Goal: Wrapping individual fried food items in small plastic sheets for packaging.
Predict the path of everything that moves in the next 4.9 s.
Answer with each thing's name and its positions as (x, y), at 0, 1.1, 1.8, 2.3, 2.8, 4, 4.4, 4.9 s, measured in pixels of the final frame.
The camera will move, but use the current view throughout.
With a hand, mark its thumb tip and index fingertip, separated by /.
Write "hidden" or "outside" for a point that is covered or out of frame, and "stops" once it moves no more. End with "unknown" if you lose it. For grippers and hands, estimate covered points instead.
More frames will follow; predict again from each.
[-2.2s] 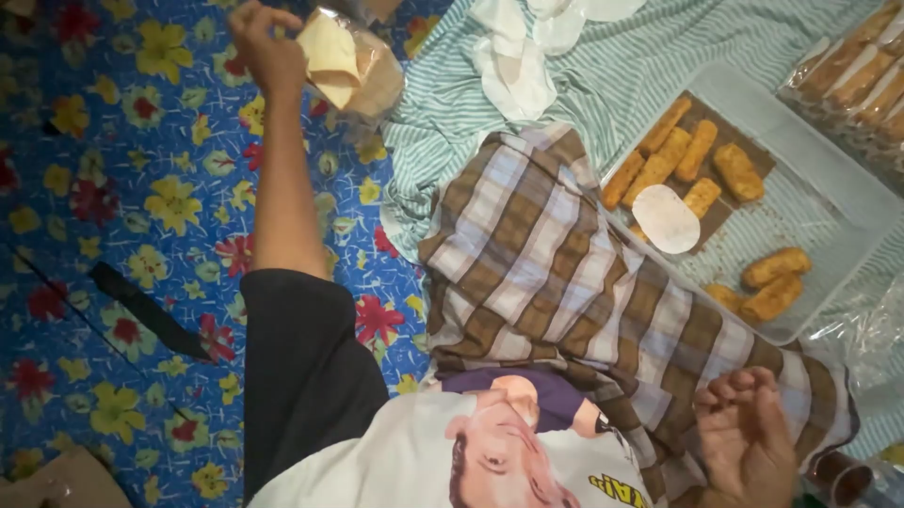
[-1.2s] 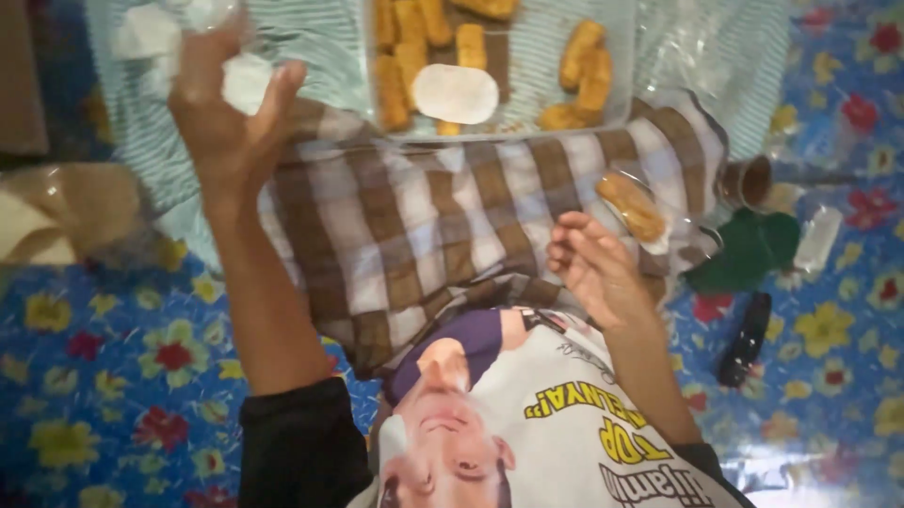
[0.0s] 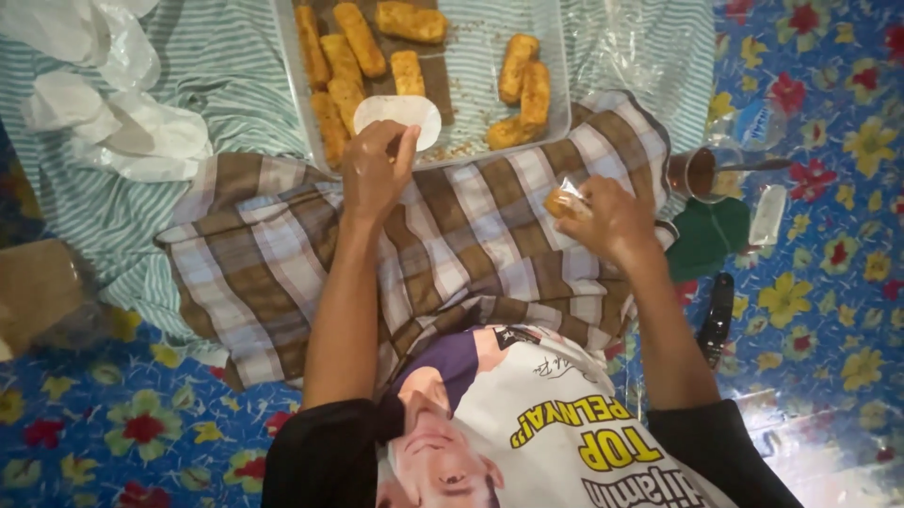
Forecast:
fried roll in clear plastic wrapper: (568, 205) (498, 223) (487, 214) (484, 211) (482, 211) (484, 206) (480, 208) (488, 183)
left hand: (419, 127)/(412, 141) (478, 195)/(481, 169) (469, 177)/(467, 174) (465, 174)/(457, 175) (458, 178)/(461, 152) (462, 199)/(459, 162) (473, 204)/(468, 164) (451, 152)/(440, 137)
right hand: (560, 227)/(582, 197) (491, 225)/(505, 190) (510, 198)/(515, 205) (509, 197)/(522, 211) (515, 200)/(526, 210) (528, 227)/(522, 219) (497, 217)/(491, 154) (482, 194)/(488, 177)

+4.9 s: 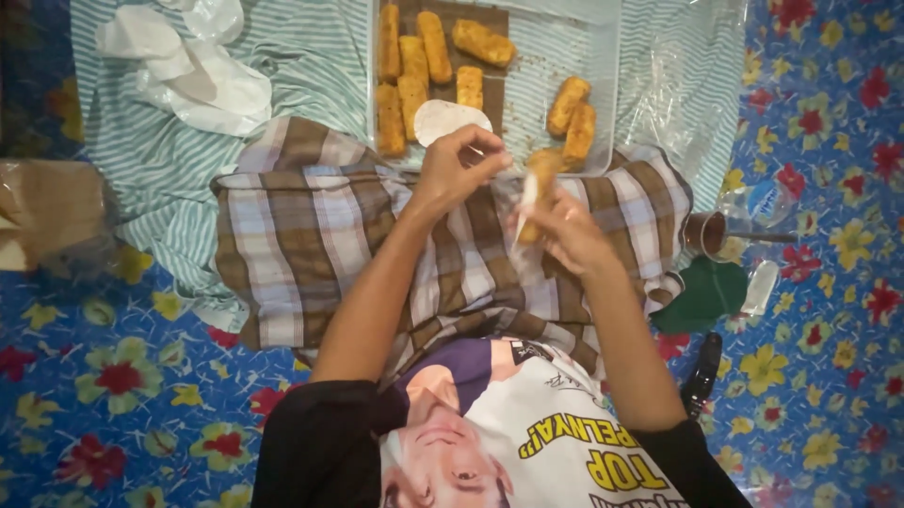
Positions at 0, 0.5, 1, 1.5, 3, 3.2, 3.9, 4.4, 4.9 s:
fried roll in clear plastic wrapper: (535, 198) (595, 152) (567, 158) (567, 163) (558, 169) (558, 170) (571, 168) stops
left hand: (507, 162)/(499, 146) (521, 187)/(522, 145) (513, 178)/(523, 145) (519, 183)/(522, 168) (528, 188)/(515, 179) (529, 189)/(513, 182) (529, 186)/(523, 183) (530, 199)/(532, 180) (524, 189)/(519, 193)
right hand: (527, 207)/(532, 194) (603, 144)/(598, 136) (565, 159)/(570, 143) (562, 163)/(571, 149) (547, 175)/(555, 159) (542, 177)/(553, 160) (526, 194)/(566, 156) (529, 184)/(573, 150) (530, 177)/(566, 152)

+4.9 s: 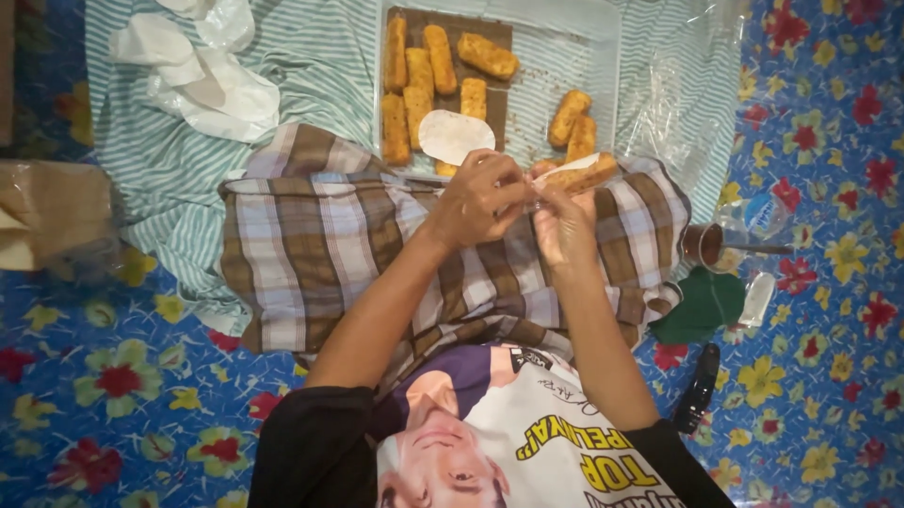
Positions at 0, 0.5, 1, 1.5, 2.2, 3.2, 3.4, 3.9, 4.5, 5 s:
fried roll in clear plastic wrapper: (578, 175) (593, 173) (599, 172) (590, 174) (572, 178) (556, 193) (553, 201) (531, 200) (509, 208) (512, 210)
left hand: (528, 198)/(523, 202) (532, 195)/(529, 159) (524, 191)/(529, 178) (543, 205)/(539, 183) (525, 199)/(522, 187) (534, 209)/(528, 188) (537, 213)/(527, 195) (524, 191)/(528, 161) (513, 184)/(505, 174) (510, 182)/(511, 173)
right hand: (534, 186)/(568, 162) (544, 187)/(584, 162) (552, 187)/(593, 161) (542, 190)/(582, 156) (578, 166)/(570, 167) (558, 184)/(541, 185) (550, 191)/(543, 183) (515, 214)/(517, 203) (486, 232)/(506, 193) (497, 234)/(511, 201)

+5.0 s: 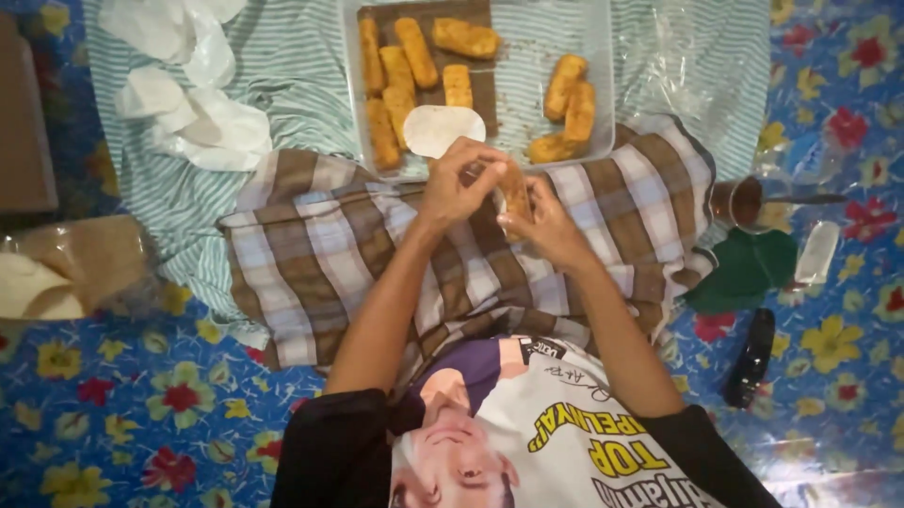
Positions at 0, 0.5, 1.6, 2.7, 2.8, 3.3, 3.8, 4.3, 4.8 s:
fried roll in clear plastic wrapper: (514, 195) (526, 159) (517, 156) (535, 88) (556, 33) outside outside hidden hidden
left hand: (505, 168)/(505, 158) (499, 172)/(489, 150) (511, 197)/(499, 147) (448, 133)/(444, 119) (453, 132)/(450, 115) (452, 125)/(451, 111) (454, 122)/(455, 109) (463, 117)/(443, 82) (84, 236)/(75, 232)
right hand: (502, 221)/(515, 186) (525, 174)/(531, 147) (516, 185)/(529, 150) (539, 111)/(555, 74) (561, 54)/(575, 19) outside outside (537, 31)/outside (521, 181)/(517, 160)

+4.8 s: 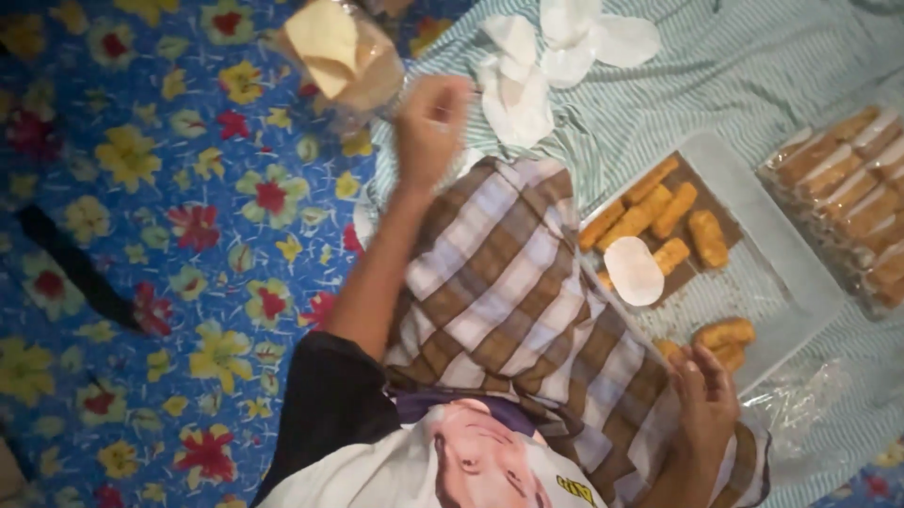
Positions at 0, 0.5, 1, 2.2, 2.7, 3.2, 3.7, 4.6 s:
slice of white bread: (323, 37) (341, 39) (336, 29) (693, 389) (668, 391) (652, 383) (622, 377) (630, 312)
left hand: (463, 97)/(466, 91) (367, 59)/(345, 85) (364, 62)/(354, 62) (675, 385)/(669, 374) (666, 402)/(695, 373) (665, 396)/(681, 384) (662, 400)/(670, 387) (661, 333)/(667, 310)
right hand: (691, 366)/(698, 349) (677, 376)/(684, 359) (674, 393)/(680, 375) (696, 412)/(735, 404) (672, 407)/(703, 396) (666, 402)/(675, 395) (640, 403)/(642, 396) outside

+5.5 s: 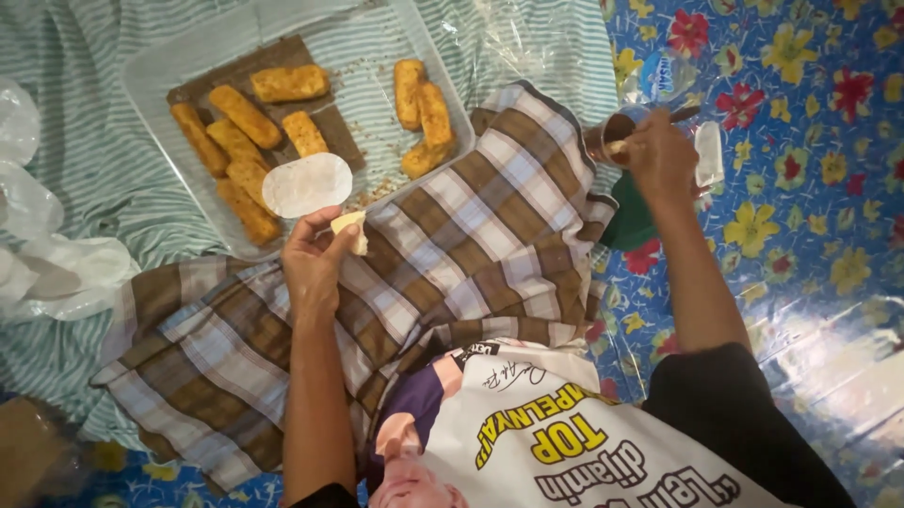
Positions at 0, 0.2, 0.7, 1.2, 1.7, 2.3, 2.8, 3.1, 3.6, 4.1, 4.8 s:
slice of white bread: (352, 229) (353, 227) (350, 226) (351, 226) (355, 218) (364, 226) (382, 222) (387, 223) (389, 221) (396, 226) (390, 235)
small torn piece of bread: (616, 147) (628, 139) (653, 131) hidden hidden hidden hidden hidden hidden hidden hidden
left hand: (358, 227)/(335, 207) (357, 225)/(337, 206) (354, 226)/(333, 207) (350, 231)/(337, 211) (361, 222)/(340, 204) (375, 228)/(353, 210) (377, 230)/(362, 205) (388, 233)/(372, 209) (387, 233)/(375, 217) (381, 240)/(377, 233) (391, 244)/(381, 227)
right hand: (631, 143)/(643, 132) (639, 146)/(671, 129) (664, 147)/(678, 151) (667, 470)/(654, 407) (520, 339)/(511, 264) (386, 247)/(388, 228) (412, 216)/(406, 214) (405, 222)/(409, 217) (402, 225)/(410, 219) (413, 212)/(414, 212) (397, 239)/(397, 225)

